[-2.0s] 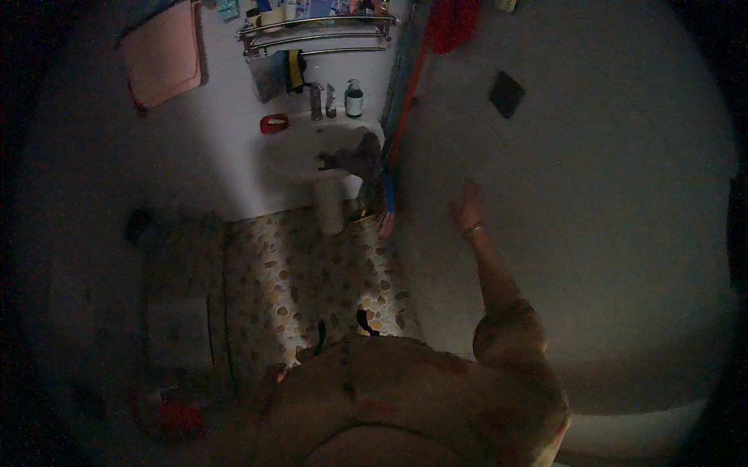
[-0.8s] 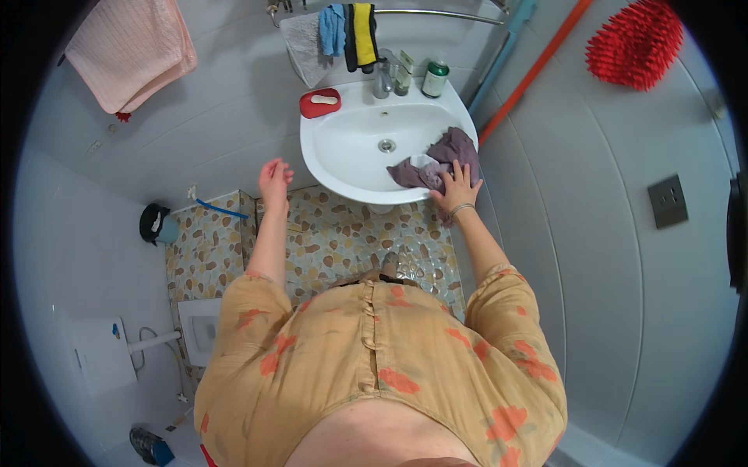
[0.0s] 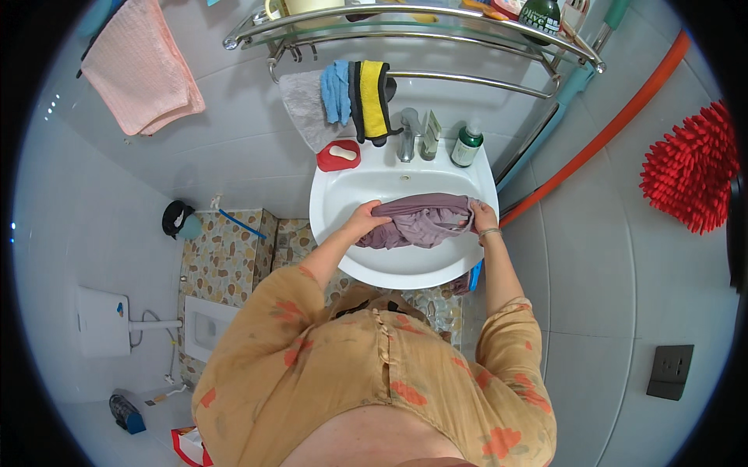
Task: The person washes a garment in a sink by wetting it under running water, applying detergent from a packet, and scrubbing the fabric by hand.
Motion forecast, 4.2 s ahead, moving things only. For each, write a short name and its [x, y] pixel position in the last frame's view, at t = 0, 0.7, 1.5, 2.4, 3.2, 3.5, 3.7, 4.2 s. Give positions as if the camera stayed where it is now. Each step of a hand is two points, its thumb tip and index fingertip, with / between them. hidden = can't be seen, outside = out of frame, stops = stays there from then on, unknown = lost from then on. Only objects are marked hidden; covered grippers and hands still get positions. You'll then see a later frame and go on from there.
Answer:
purple garment: [418, 221] [401, 214] [409, 202] [421, 200] [419, 198] [417, 203] [410, 205] [402, 203]
left hand: [390, 215]/[389, 206] [386, 183]/[389, 187] [389, 197]/[392, 196] [386, 202]/[392, 196] [404, 208]/[410, 202] [401, 211]/[408, 204] [395, 198]/[405, 197] [419, 209]/[415, 198]
right hand: [469, 195]/[462, 200] [421, 128]/[419, 130] [423, 194]/[412, 194] [438, 196]/[436, 195] [421, 204]/[430, 200] [417, 205]/[423, 199] [388, 207]/[391, 202] [377, 218]/[382, 209]

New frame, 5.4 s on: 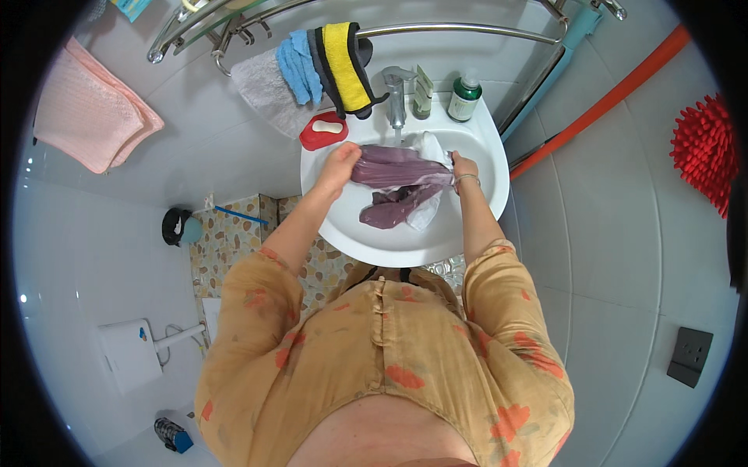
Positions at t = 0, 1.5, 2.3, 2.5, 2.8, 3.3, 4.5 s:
purple garment: [403, 183] [408, 184] [415, 155] [412, 163] [413, 167] [414, 157] [413, 169]
left hand: [361, 147]/[365, 148] [394, 172]/[409, 149] [402, 161]/[408, 151] [387, 159]/[383, 143] [379, 156]/[392, 163] [411, 165]/[403, 152] [378, 145]/[394, 156]
right hand: [453, 148]/[449, 159] [418, 156]/[419, 155] [412, 164]/[417, 147] [422, 153]/[425, 144] [441, 152]/[433, 147] [410, 164]/[401, 159] [415, 153]/[408, 162]

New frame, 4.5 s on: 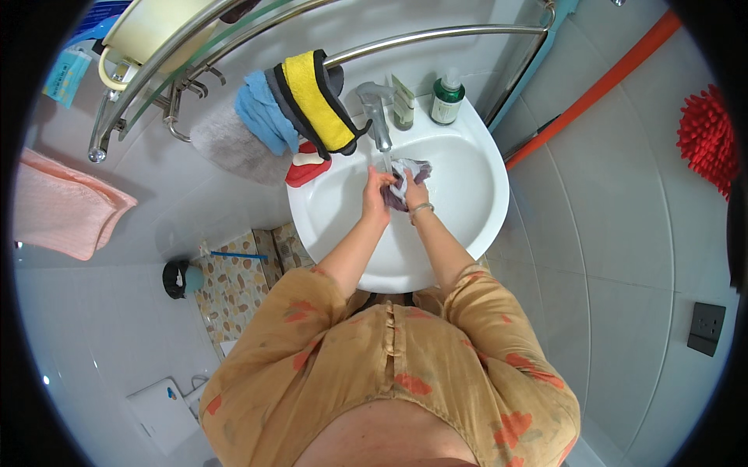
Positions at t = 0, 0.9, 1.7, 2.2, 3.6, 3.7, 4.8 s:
purple garment: [404, 183] [389, 192] [393, 195] [414, 210] [415, 217] [412, 216] [410, 240]
chrome faucet lever: [376, 92] [376, 92] [370, 96] [366, 104] stops
left hand: [363, 167]/[381, 175] [371, 159]/[381, 171] [394, 181]/[391, 176] [407, 206]/[405, 195] [347, 191]/[338, 179] [349, 188]/[341, 178] [396, 188]/[394, 181]
right hand: [403, 166]/[397, 175] [395, 164]/[388, 175] [404, 111]/[389, 90] [422, 173]/[414, 181] [488, 156]/[484, 150] [484, 153]/[482, 147] [457, 189]/[451, 173]

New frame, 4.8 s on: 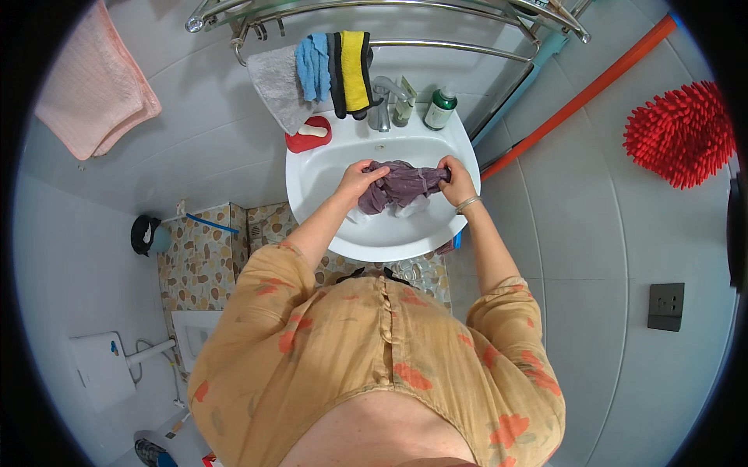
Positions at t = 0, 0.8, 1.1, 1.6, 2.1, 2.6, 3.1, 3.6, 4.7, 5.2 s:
purple garment: [402, 188] [381, 209] [389, 205] [394, 208] [388, 206] stops
pink detergent packet: outside outside outside outside outside outside outside [396, 253] [392, 236] [392, 236]
left hand: [390, 165]/[388, 163] [365, 205]/[356, 193] [372, 209]/[364, 184] [367, 210]/[367, 196] [342, 205]/[343, 197] [342, 213]/[342, 204] [353, 196]/[355, 188] [391, 162]/[427, 168] [341, 216]/[343, 209] [352, 210]/[355, 204]
right hand: [440, 180]/[438, 165] [407, 210]/[411, 193] [412, 203]/[415, 192] [496, 43]/[495, 32] outside outside unknown

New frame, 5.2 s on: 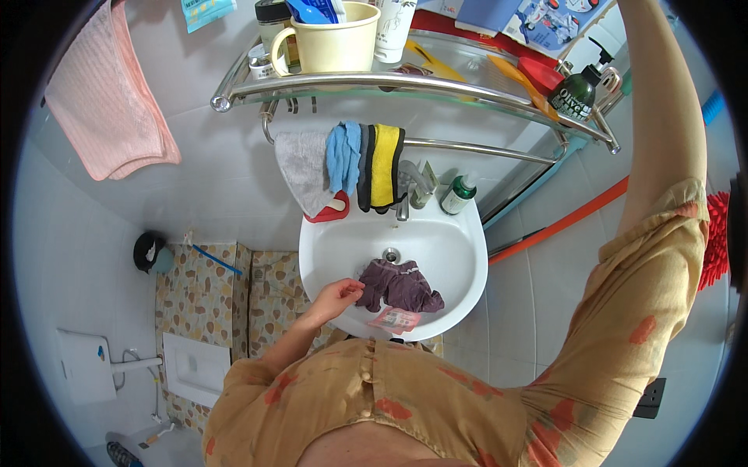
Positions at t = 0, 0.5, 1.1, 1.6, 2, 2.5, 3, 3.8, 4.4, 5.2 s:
blue printed cardboard sheet: [476, 22] [478, 18] [479, 16] [481, 13] [496, 6] [491, 1] [496, 6] [483, 3] [480, 10] outside
left hand: [359, 291]/[363, 284] [357, 288]/[361, 282] [357, 292]/[362, 286] [402, 253]/[411, 239] [476, 16]/outside [479, 21]/outside [473, 10]/outside [460, 3]/outside outside outside

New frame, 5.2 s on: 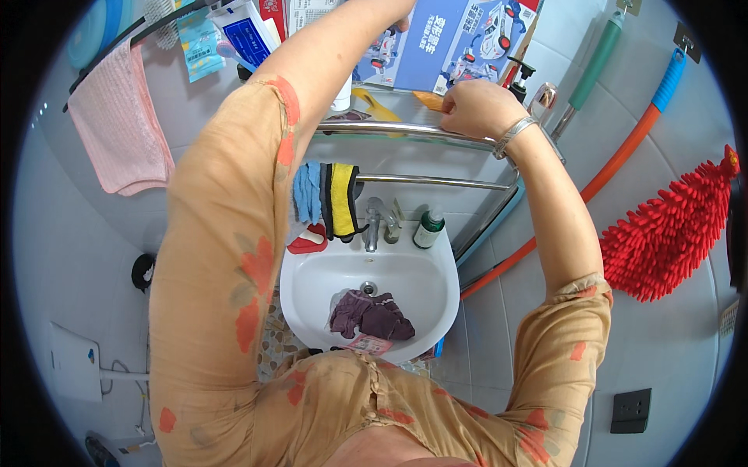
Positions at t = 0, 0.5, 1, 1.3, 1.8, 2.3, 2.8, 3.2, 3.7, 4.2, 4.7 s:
blue printed cardboard sheet: [429, 42] [427, 41] [430, 40] [429, 39] [430, 37] [427, 37] [427, 39] [425, 35] [433, 22] outside outside
left hand: [403, 12]/outside [404, 8]/outside [406, 12]/outside [404, 13]/outside [409, 17]/outside [403, 22]/outside [414, 16]/outside outside outside outside [441, 31]/[461, 22]
right hand: [455, 116]/[460, 111] [461, 116]/[457, 111] [461, 117]/[458, 113] [459, 116]/[456, 112] [458, 120]/[456, 110] [455, 120]/[454, 115] [453, 87]/[454, 79] [452, 65]/[454, 46] [451, 42]/[464, 25] outside [508, 7]/outside

